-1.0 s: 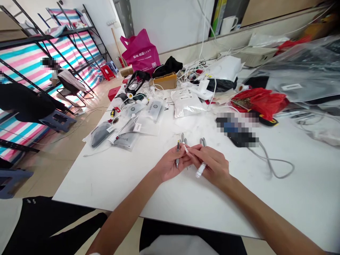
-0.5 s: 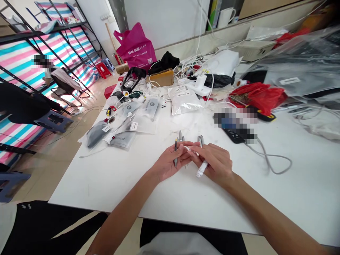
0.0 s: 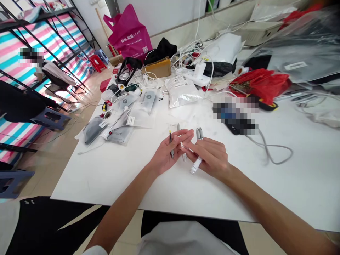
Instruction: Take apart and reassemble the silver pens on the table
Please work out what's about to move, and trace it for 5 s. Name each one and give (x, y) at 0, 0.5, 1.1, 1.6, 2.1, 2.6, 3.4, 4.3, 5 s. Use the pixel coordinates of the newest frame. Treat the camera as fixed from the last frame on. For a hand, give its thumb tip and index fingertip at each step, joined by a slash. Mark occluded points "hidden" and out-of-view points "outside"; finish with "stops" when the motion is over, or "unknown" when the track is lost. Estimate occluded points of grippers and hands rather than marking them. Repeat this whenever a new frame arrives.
pen section with black and yellow refill: (172, 145) (170, 145) (171, 146) (170, 147) (170, 146) (169, 146) (168, 140) (170, 142) (163, 138)
silver pen barrel: (196, 166) (195, 165) (192, 163) (197, 161) (198, 163) (197, 162) (194, 146) (200, 142) (201, 133)
small white pen part: (182, 145) (181, 146) (178, 146) (183, 146) (182, 147) (182, 147) (182, 139) (181, 140) (177, 138)
left hand: (178, 135)/(187, 131) (177, 135)/(187, 132) (181, 138)/(188, 133) (179, 138)/(186, 132) (177, 136)/(187, 131) (178, 137)/(188, 132) (179, 139)/(185, 138) (183, 143)/(182, 142) (174, 134)/(181, 137)
right hand: (185, 149)/(184, 147) (184, 150)/(183, 147) (186, 147)/(181, 147) (185, 148)/(182, 148) (184, 149)/(180, 149) (183, 148)/(181, 150) (182, 144)/(181, 143) (185, 140)/(184, 140) (188, 134)/(185, 137)

